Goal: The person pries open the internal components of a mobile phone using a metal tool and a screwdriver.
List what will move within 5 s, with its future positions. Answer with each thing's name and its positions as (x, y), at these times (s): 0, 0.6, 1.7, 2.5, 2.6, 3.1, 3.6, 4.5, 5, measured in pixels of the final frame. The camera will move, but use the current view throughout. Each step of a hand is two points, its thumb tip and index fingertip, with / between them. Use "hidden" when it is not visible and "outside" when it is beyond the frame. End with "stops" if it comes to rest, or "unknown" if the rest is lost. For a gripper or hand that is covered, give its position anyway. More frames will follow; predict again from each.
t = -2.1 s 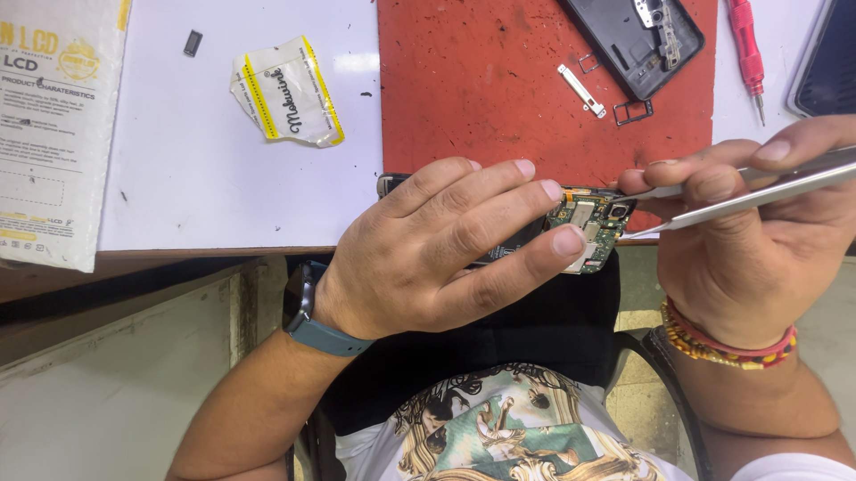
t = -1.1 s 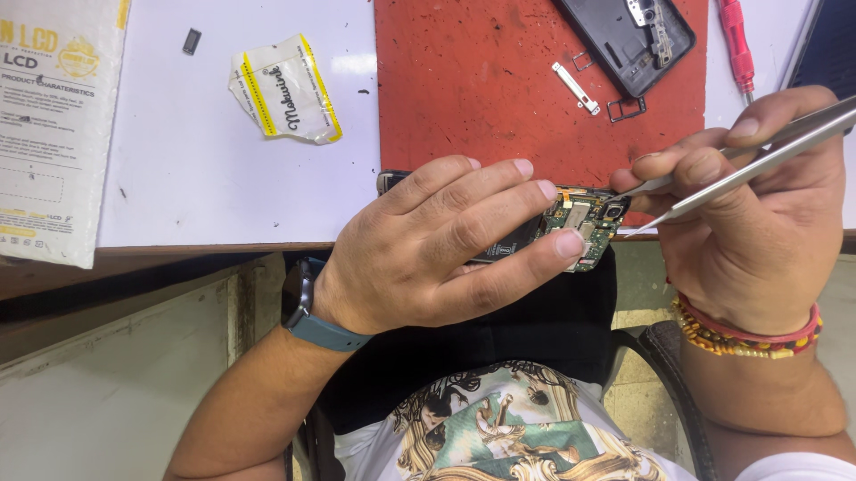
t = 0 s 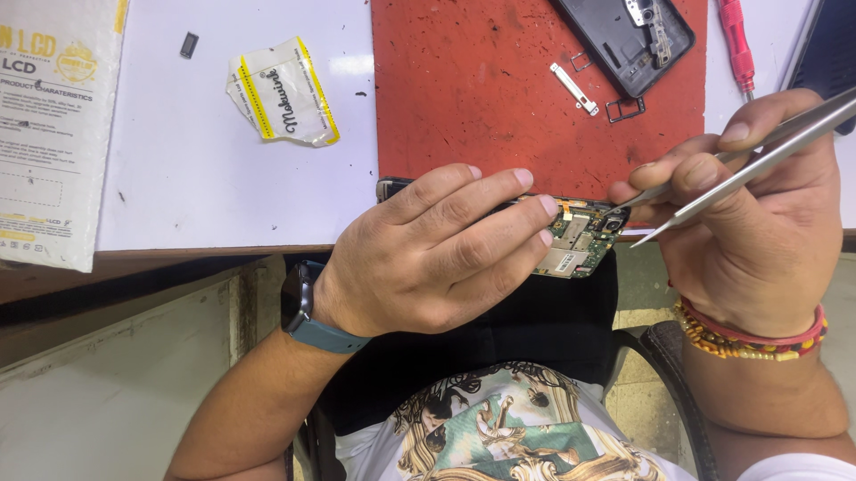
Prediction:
opened smartphone body: (503, 228) (507, 224) (500, 213) (485, 206) (487, 205) (486, 205) (486, 206) (480, 199) (480, 199)
metal tweezers: (752, 160) (751, 184) (745, 182) (654, 176) (643, 173) (705, 172) (733, 161) (733, 203) (724, 188)
green phone circuit board: (578, 238) (581, 232) (569, 216) (554, 207) (555, 207) (557, 205) (556, 206) (550, 196) (551, 197)
left hand: (520, 244)/(536, 237) (529, 237)/(540, 229) (522, 265)/(533, 208) (513, 262)/(525, 199) (513, 262)/(525, 199) (511, 262)/(526, 195) (515, 262)/(523, 197) (516, 264)/(516, 195) (516, 263)/(516, 190)
right hand: (699, 164)/(731, 156) (716, 162)/(762, 160) (724, 180)/(753, 168) (656, 198)/(630, 176) (643, 200)/(632, 173) (637, 181)/(650, 174) (658, 177)/(670, 168) (759, 170)/(681, 214) (712, 207)/(731, 169)

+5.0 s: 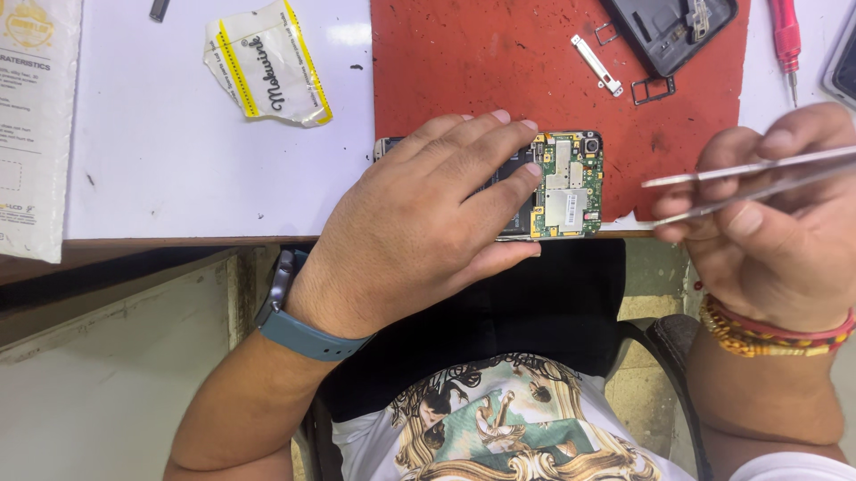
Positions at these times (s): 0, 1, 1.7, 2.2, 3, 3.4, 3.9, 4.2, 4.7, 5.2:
metal tweezers: (762, 178) (726, 245) (612, 310) (705, 312) (720, 306) (716, 319) (706, 319) (601, 322) (589, 312) (590, 313)
right hand: (748, 199)/(772, 156) (635, 236)/(682, 217) (568, 272)/(578, 279) (616, 256)/(642, 260) (614, 261)/(655, 252) (615, 258)/(654, 253) (599, 252)/(635, 252) (566, 276)/(570, 283) (558, 259)/(551, 278) (559, 250)/(548, 274)

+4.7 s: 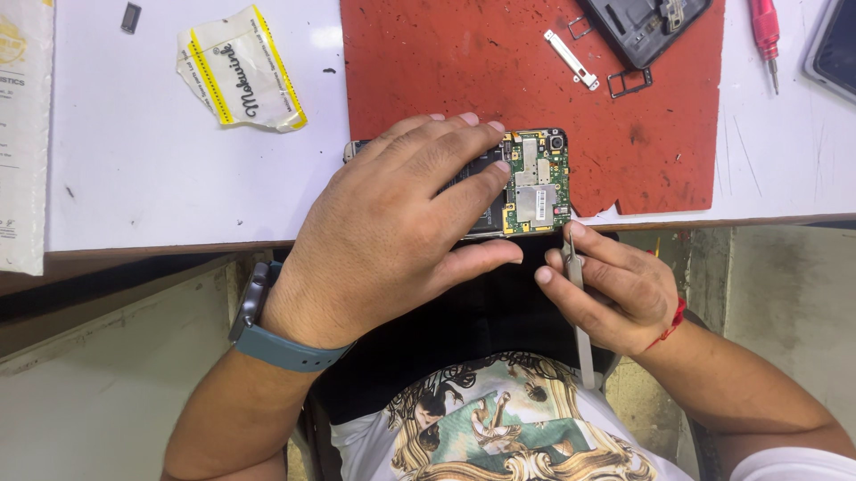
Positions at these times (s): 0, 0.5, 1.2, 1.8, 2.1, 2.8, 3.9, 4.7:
opened smartphone body: (457, 186) (456, 185) (460, 193) (475, 203) (473, 209) (472, 210) (473, 213) (484, 222)
metal tweezers: (579, 307) (580, 308) (746, 288) (723, 253) (713, 238) (655, 274) (710, 229) (662, 234)
green phone circuit board: (536, 182) (534, 179) (538, 200) (536, 172) (532, 175) (529, 176) (531, 171) (539, 179)
left hand: (514, 261)/(499, 171) (519, 254)/(493, 172) (536, 267)/(503, 189) (541, 254)/(507, 172) (517, 244)/(499, 179) (510, 239)/(500, 177) (505, 231)/(500, 174) (539, 252)/(516, 185)
right hand: (548, 254)/(540, 275) (548, 246)/(537, 271) (648, 257)/(672, 230) (610, 186)/(656, 176) (600, 173)/(648, 167) (569, 181)/(599, 193) (586, 157)/(620, 173) (583, 158)/(611, 174)

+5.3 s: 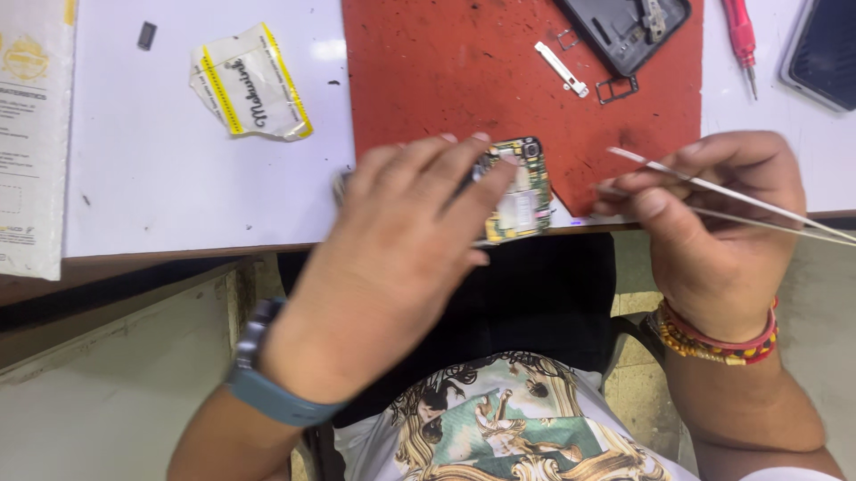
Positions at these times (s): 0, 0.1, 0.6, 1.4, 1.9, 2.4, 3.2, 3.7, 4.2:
opened smartphone body: (444, 203) (423, 194) (430, 192) (449, 194) (442, 179) (436, 174) (437, 179) (433, 177) (434, 171)
metal tweezers: (738, 206) (720, 226) (670, 276) (643, 302) (688, 269) (725, 196) (629, 229) (573, 283) (573, 269)
green phone circuit board: (515, 190) (498, 195) (504, 204) (521, 213) (516, 191) (512, 184) (508, 188) (505, 188) (506, 181)
left hand: (473, 260)/(505, 165) (450, 253)/(488, 157) (478, 274)/(494, 134) (501, 294)/(508, 133) (512, 257)/(497, 104) (514, 249)/(496, 97) (511, 255)/(486, 104) (503, 261)/(484, 102) (496, 253)/(492, 90)
right hand: (648, 188)/(692, 159) (616, 208)/(657, 182) (558, 227)/(589, 226) (559, 264)/(593, 271) (621, 234)/(644, 204) (633, 188)/(583, 145) (542, 243)/(543, 134) (515, 226)/(530, 158) (519, 213)/(531, 154)

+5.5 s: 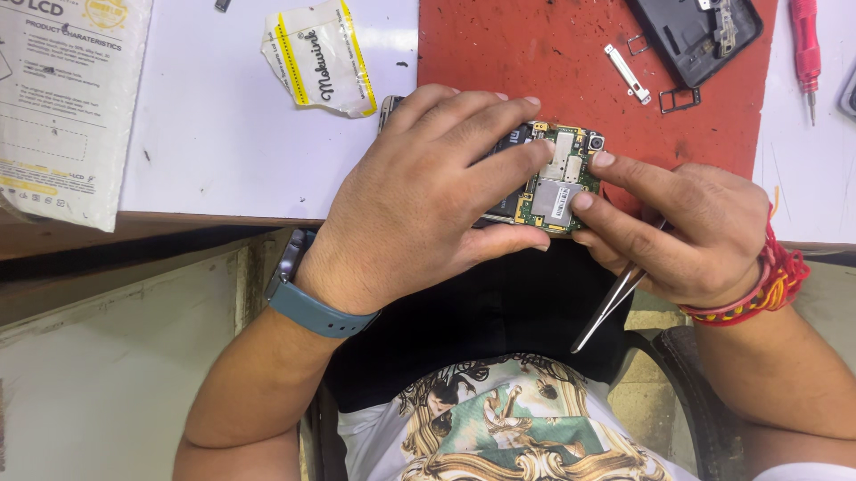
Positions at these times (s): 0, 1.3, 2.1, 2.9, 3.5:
opened smartphone body: (488, 164) (485, 172) (509, 182) (508, 184) (499, 171)
metal tweezers: (618, 290) (591, 289) (666, 324) (721, 337) hidden
green phone circuit board: (560, 179) (550, 188) (578, 193) (596, 177) (686, 145)
left hand: (541, 248)/(542, 149) (506, 215)/(528, 162) (519, 268)/(544, 157) (531, 268)/(553, 148) (529, 249)/(553, 143)
right hand: (577, 223)/(579, 200) (555, 236)/(552, 189) (590, 259)/(596, 193) (621, 258)/(620, 215) (745, 161)/(745, 153)

